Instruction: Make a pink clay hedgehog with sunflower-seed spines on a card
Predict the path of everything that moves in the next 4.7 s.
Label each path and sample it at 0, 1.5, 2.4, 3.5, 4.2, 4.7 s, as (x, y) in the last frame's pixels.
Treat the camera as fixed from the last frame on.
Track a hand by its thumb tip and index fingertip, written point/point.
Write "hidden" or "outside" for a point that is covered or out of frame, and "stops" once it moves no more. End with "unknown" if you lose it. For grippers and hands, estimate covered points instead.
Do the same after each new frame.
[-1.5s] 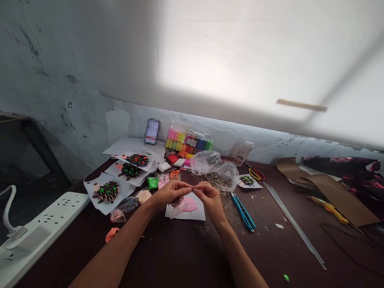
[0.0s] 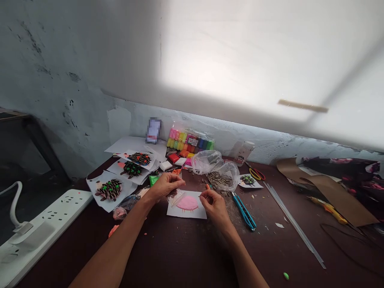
small clear bag of brown clay: (175, 197) (173, 197) (172, 201) (171, 206) stops
left hand: (188, 181)/(183, 186) (188, 183)/(182, 186) (187, 189)/(181, 192) (185, 193)/(179, 196) stops
right hand: (201, 197)/(200, 200) (204, 198)/(203, 204) (204, 210)/(201, 212) (200, 208)/(196, 208) (202, 210)/(197, 210) (202, 211)/(197, 209)

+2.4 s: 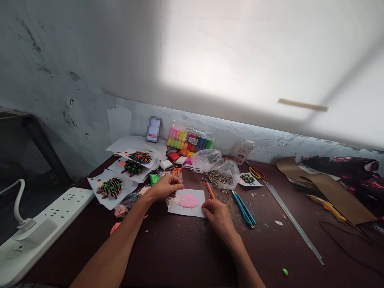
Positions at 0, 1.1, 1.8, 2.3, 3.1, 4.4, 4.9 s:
small clear bag of brown clay: (172, 199) (172, 204) (172, 204) (172, 204) (173, 205) (174, 207) (170, 204)
small brown clay leg: hidden hidden hidden hidden hidden (189, 192) (187, 205)
left hand: (188, 187)/(181, 190) (185, 191)/(179, 194) (184, 191)/(178, 194) (184, 191)/(179, 194) (191, 190)/(187, 196) (192, 193)/(187, 197) (185, 191)/(181, 194)
right hand: (204, 208)/(202, 210) (200, 206)/(196, 206) (202, 208)/(197, 208) (202, 209)/(197, 207) (195, 199)/(192, 198) (190, 195)/(189, 195) (190, 204)/(188, 208)

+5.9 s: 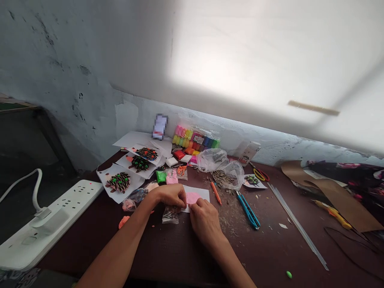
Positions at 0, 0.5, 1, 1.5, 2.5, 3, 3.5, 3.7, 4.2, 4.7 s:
small clear bag of brown clay: (170, 214) (171, 214) (171, 214) (171, 215) (171, 216) (171, 215) (171, 215) (171, 215) (181, 204) (194, 195)
left hand: (182, 207)/(184, 213) (182, 206)/(189, 208) (183, 205)/(190, 207) (181, 206)/(185, 209) (181, 207)/(185, 209) (181, 207)/(185, 209) (181, 206)/(184, 209) (181, 207)/(184, 209) (196, 191)/(194, 192) (197, 189)/(198, 188)
right hand: (192, 208)/(190, 212) (192, 212)/(188, 212) (195, 214)/(189, 210) (194, 213)/(188, 209) (194, 216)/(188, 210) (194, 214)/(187, 208) (196, 216)/(188, 209) (196, 216)/(188, 206) (192, 209)/(187, 211) (200, 188)/(201, 196)

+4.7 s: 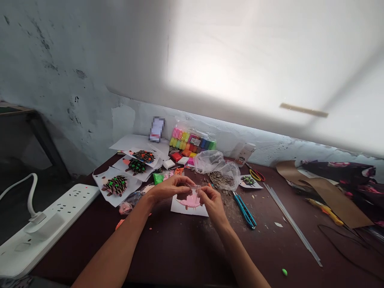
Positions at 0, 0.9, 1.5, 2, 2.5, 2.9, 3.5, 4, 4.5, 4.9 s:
small clear bag of brown clay: (191, 196) (187, 195) (186, 196) (186, 196) (186, 194) (179, 198) (177, 203) stops
left hand: (193, 190)/(195, 189) (193, 193)/(195, 184) (195, 193)/(195, 186) (195, 192)/(193, 185) (191, 191)/(193, 188) (194, 182)/(191, 194) (198, 193)/(191, 200) stops
right hand: (197, 189)/(198, 197) (194, 194)/(192, 188) (192, 195)/(189, 195) (193, 195)/(187, 192) (195, 194)/(193, 198) (200, 190)/(198, 192) (195, 194)/(191, 195) (196, 194)/(194, 195) (195, 195)/(194, 199) (197, 197)/(196, 200)

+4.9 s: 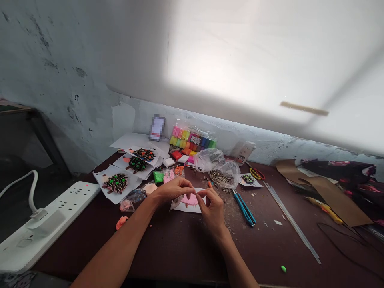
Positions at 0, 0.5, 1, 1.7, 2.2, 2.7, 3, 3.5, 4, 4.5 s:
small clear bag of brown clay: (176, 202) (170, 210) (169, 210) stops
small brown clay leg: (196, 193) (196, 205) (195, 206) stops
left hand: (196, 192)/(191, 197) (187, 207)/(185, 211) (186, 208)/(183, 213) (180, 207)/(179, 209) stops
right hand: (197, 194)/(196, 198) (198, 205)/(197, 208) (195, 207)/(194, 210) (195, 207)/(196, 210) (200, 211)/(192, 208) (199, 212)/(192, 211) (202, 211)/(192, 205) (203, 210)/(194, 205) (200, 212)/(192, 210) (201, 212)/(192, 207)

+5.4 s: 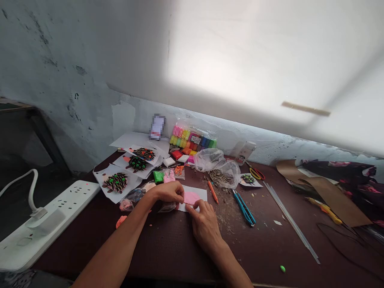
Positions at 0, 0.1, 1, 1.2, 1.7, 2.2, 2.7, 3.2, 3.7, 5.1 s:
small clear bag of brown clay: (168, 207) (169, 203) (186, 184) (185, 183) (185, 180) (185, 181) (185, 182) (185, 182) (185, 180) (177, 190)
left hand: (182, 202)/(181, 206) (184, 195)/(183, 198) (186, 187)/(190, 177) (187, 183)/(189, 177) (190, 174)/(184, 178) (189, 180)/(189, 178) (189, 180)/(188, 176) (191, 179)/(189, 178) (193, 178)/(189, 176) (194, 175)/(190, 180)
right hand: (195, 214)/(185, 206) (198, 212)/(187, 204) (194, 180)/(194, 187) (193, 177)/(193, 183) (191, 180)/(187, 178) (193, 179)/(193, 182) (191, 183)/(187, 181) (189, 182)/(187, 184) (188, 182)/(188, 187) (191, 181)/(188, 173)

